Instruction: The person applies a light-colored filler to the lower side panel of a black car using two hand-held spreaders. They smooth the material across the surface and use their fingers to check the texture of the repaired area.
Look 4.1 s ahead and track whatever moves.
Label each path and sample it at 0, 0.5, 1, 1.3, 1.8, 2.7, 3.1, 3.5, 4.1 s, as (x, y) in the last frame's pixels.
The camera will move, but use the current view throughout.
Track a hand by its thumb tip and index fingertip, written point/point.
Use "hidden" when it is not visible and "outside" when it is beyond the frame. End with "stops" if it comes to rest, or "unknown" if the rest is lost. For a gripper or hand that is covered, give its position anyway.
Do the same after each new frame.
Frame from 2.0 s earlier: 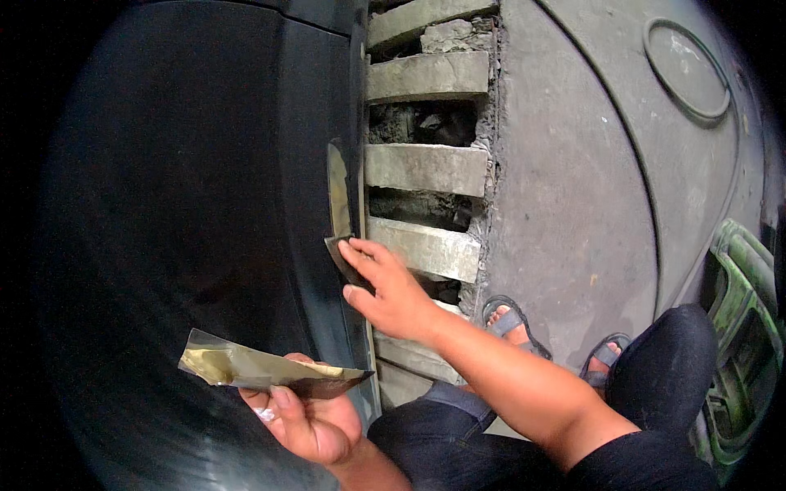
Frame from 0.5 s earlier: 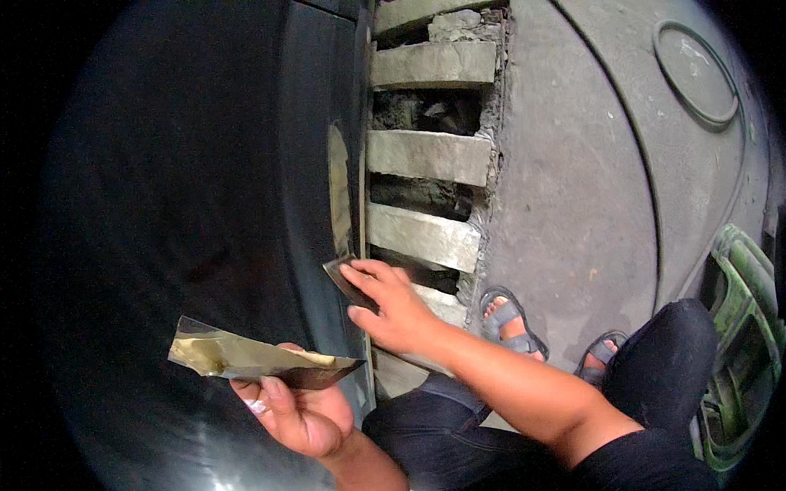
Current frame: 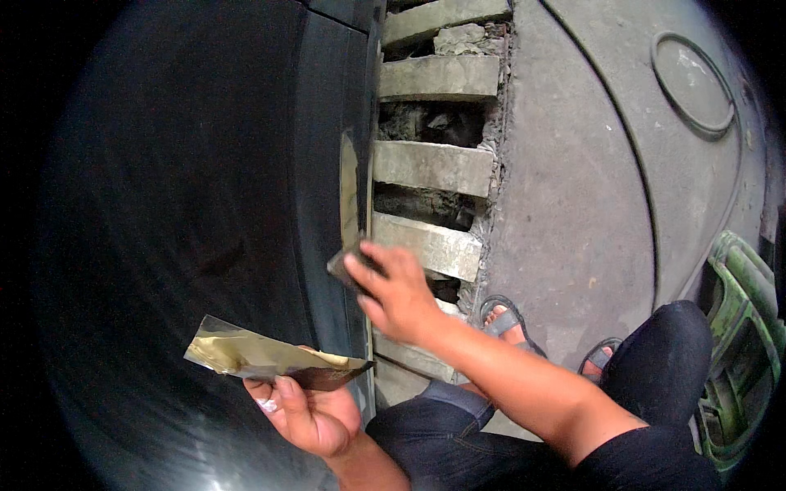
wide metal spreader with filler blob: (275, 358) (278, 351) (277, 351) (282, 352) (282, 346) (291, 330) (267, 340) (276, 340) (287, 323)
small dark metal spreader: (354, 268) (360, 279) (358, 261) (356, 170) (361, 151) (424, 272) (411, 297) (477, 234) (493, 217)
left hand: (278, 383)/(251, 355) (282, 374)/(250, 344) (282, 377)/(249, 345) (288, 377)/(251, 344) (288, 374)/(255, 340) (306, 366)/(279, 338) (290, 375)/(261, 354) (294, 363)/(262, 332) (304, 351)/(271, 316)
right hand: (369, 300)/(351, 259) (376, 300)/(357, 263) (374, 289)/(356, 247) (369, 204)/(362, 159) (370, 183)/(365, 140) (445, 322)/(418, 274) (437, 338)/(413, 300) (493, 219)/(459, 204) (504, 198)/(473, 191)

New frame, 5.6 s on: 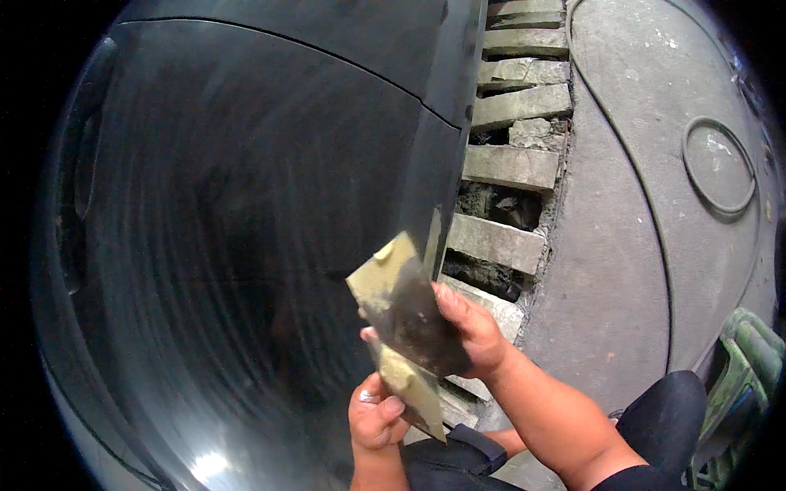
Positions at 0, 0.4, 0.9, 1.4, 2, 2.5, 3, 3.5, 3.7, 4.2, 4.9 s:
wide metal spreader with filler blob: (411, 388) (323, 442) (334, 425) (347, 419) (384, 380) (452, 372) (402, 356) (388, 338) (396, 326) (293, 387) (239, 463)
small dark metal spreader: (408, 306) (320, 383) (333, 364) (344, 356) (396, 322) (475, 297) (458, 377) (522, 309) (511, 301) (533, 302) (430, 329)
left hand: (389, 402)/(389, 359) (317, 429)/(324, 406) (320, 417)/(330, 395) (334, 424)/(341, 388) (380, 393)/(381, 362) (439, 398)/(440, 347) (400, 380)/(380, 322) (392, 374)/(378, 331) (410, 367)/(392, 334) (311, 418)/(287, 403) (242, 476)/(225, 458)
right hand: (446, 282)/(386, 284) (308, 303)/(321, 226) (323, 256)/(352, 186) (367, 156)/(405, 131) (418, 329)/(419, 325) (547, 320)/(444, 270) (517, 438)/(476, 382) (557, 360)/(534, 327) (547, 365)/(509, 328) (541, 329)/(511, 282) (425, 314)/(408, 311)

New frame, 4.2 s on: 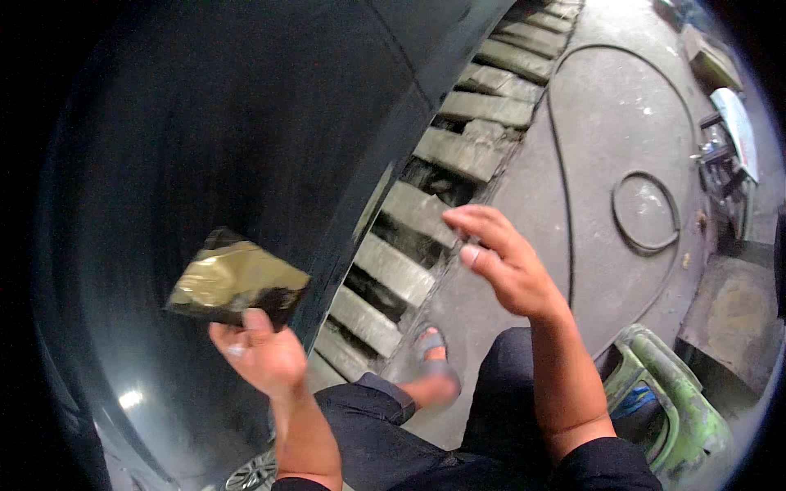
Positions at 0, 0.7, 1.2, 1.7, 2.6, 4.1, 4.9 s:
wide metal spreader with filler blob: (237, 281) (153, 381) (147, 400) (158, 403) (136, 358) (133, 349) (134, 348)
small dark metal spreader: (464, 236) (367, 254) (348, 318) (358, 398) (308, 395) (290, 378) (299, 371)
left hand: (249, 314)/(226, 298) (155, 395)/(139, 374) (148, 412)/(140, 393) (163, 414)/(153, 394) (131, 375)/(125, 343) (121, 367)/(117, 331) (124, 368)/(118, 331)
right hand: (468, 256)/(451, 219) (369, 237)/(350, 236) (344, 305)/(334, 301) (360, 386)/(348, 384) (308, 383)/(300, 384) (286, 386)/(286, 374) (301, 370)/(297, 361)

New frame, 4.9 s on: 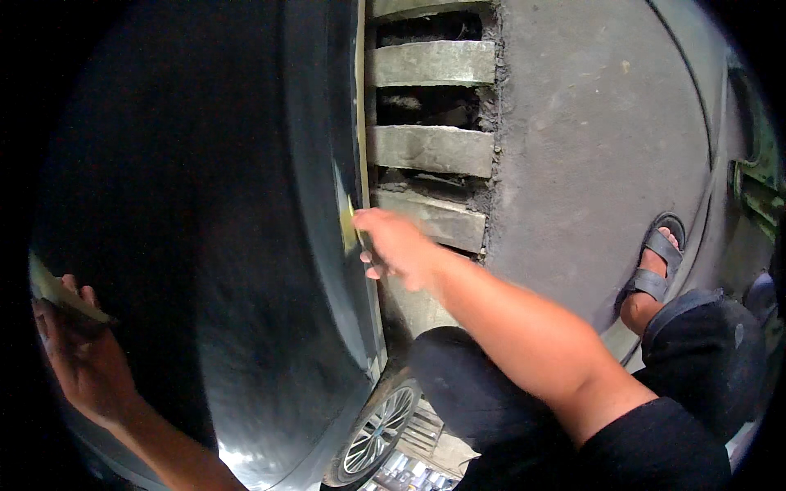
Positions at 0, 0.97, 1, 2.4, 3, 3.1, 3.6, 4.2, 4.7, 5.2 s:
wide metal spreader with filler blob: (68, 298) (69, 298) (69, 299) (160, 238) (154, 235) stops
small dark metal spreader: (362, 236) (369, 211) (362, 212) (216, 223) (360, 175) (355, 154) (351, 230) (358, 169) (349, 269) (355, 196)
right hand: (360, 226)/(356, 227) (355, 195)/(350, 194) (350, 201)/(346, 197) (282, 331)/(246, 236) (364, 197)/(359, 158) (364, 173)/(360, 139) (356, 248)/(353, 216) (363, 197)/(361, 167) (355, 295)/(351, 265) (363, 230)/(353, 197)

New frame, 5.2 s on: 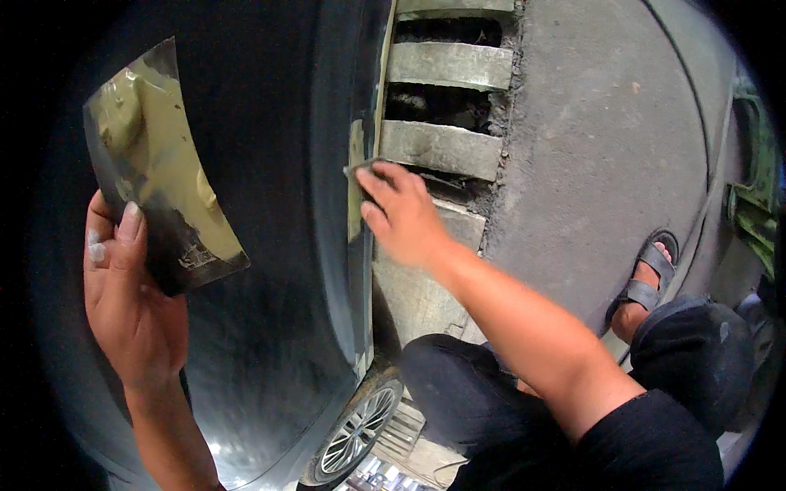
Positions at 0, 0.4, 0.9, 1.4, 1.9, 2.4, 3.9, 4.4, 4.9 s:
wide metal spreader with filler blob: (160, 172) (162, 169) (163, 171) (169, 172) (170, 173) (167, 171) (187, 171) (170, 160) (242, 164)
small dark metal spreader: (366, 179) (379, 193) (379, 153) (378, 133) (375, 129) (374, 123) (349, 149) (363, 168) (506, 152)
left hand: (123, 221)/(131, 165) (126, 220)/(134, 165) (128, 219)/(135, 170) (134, 219)/(139, 170) (138, 221)/(142, 170) (133, 220)/(140, 171) (180, 213)/(176, 185) (169, 210)/(164, 179) (228, 194)/(227, 161)
right hand: (371, 215)/(364, 180) (379, 237)/(370, 204) (380, 190)/(373, 155) (382, 175)/(374, 139) (380, 174)/(370, 140) (380, 159)/(372, 126) (363, 211)/(351, 152) (399, 223)/(375, 176) (536, 149)/(490, 111)

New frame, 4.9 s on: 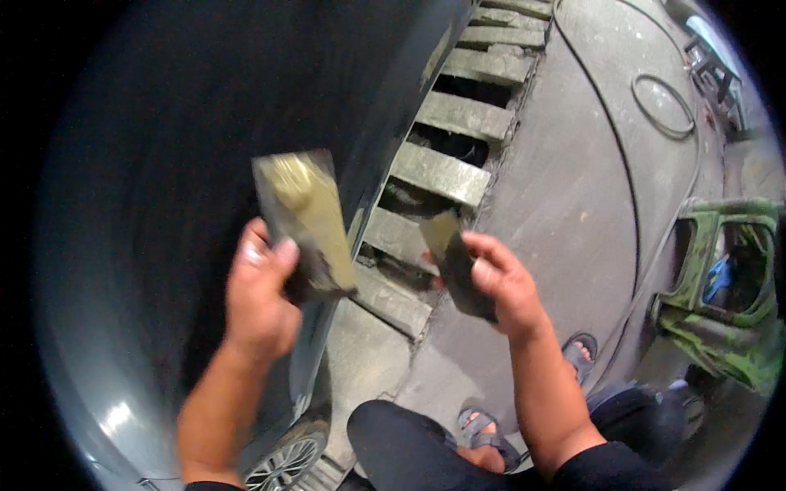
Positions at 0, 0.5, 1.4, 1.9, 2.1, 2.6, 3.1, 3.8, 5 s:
wide metal spreader with filler blob: (305, 226) (374, 257) (184, 214) (321, 216) (311, 243) (342, 337) (268, 172) (68, 371) (113, 268)
small dark metal spreader: (459, 266) (474, 256) (410, 249) (402, 266) (400, 231) (422, 240) (438, 238) (256, 223) (204, 280)
left hand: (291, 241)/(292, 217) (372, 277)/(363, 261) (165, 205)/(201, 145) (283, 212)/(298, 195) (282, 232)/(301, 221) (317, 324)/(338, 307) (226, 169)/(248, 150) unknown
right hand: (477, 268)/(457, 237) (485, 293)/(472, 267) (419, 275)/(411, 253) (415, 286)/(400, 265) (410, 258)/(398, 230) (432, 262)/(426, 237) (442, 258)/(440, 232) (286, 265)/(255, 209) (250, 353)/(204, 286)

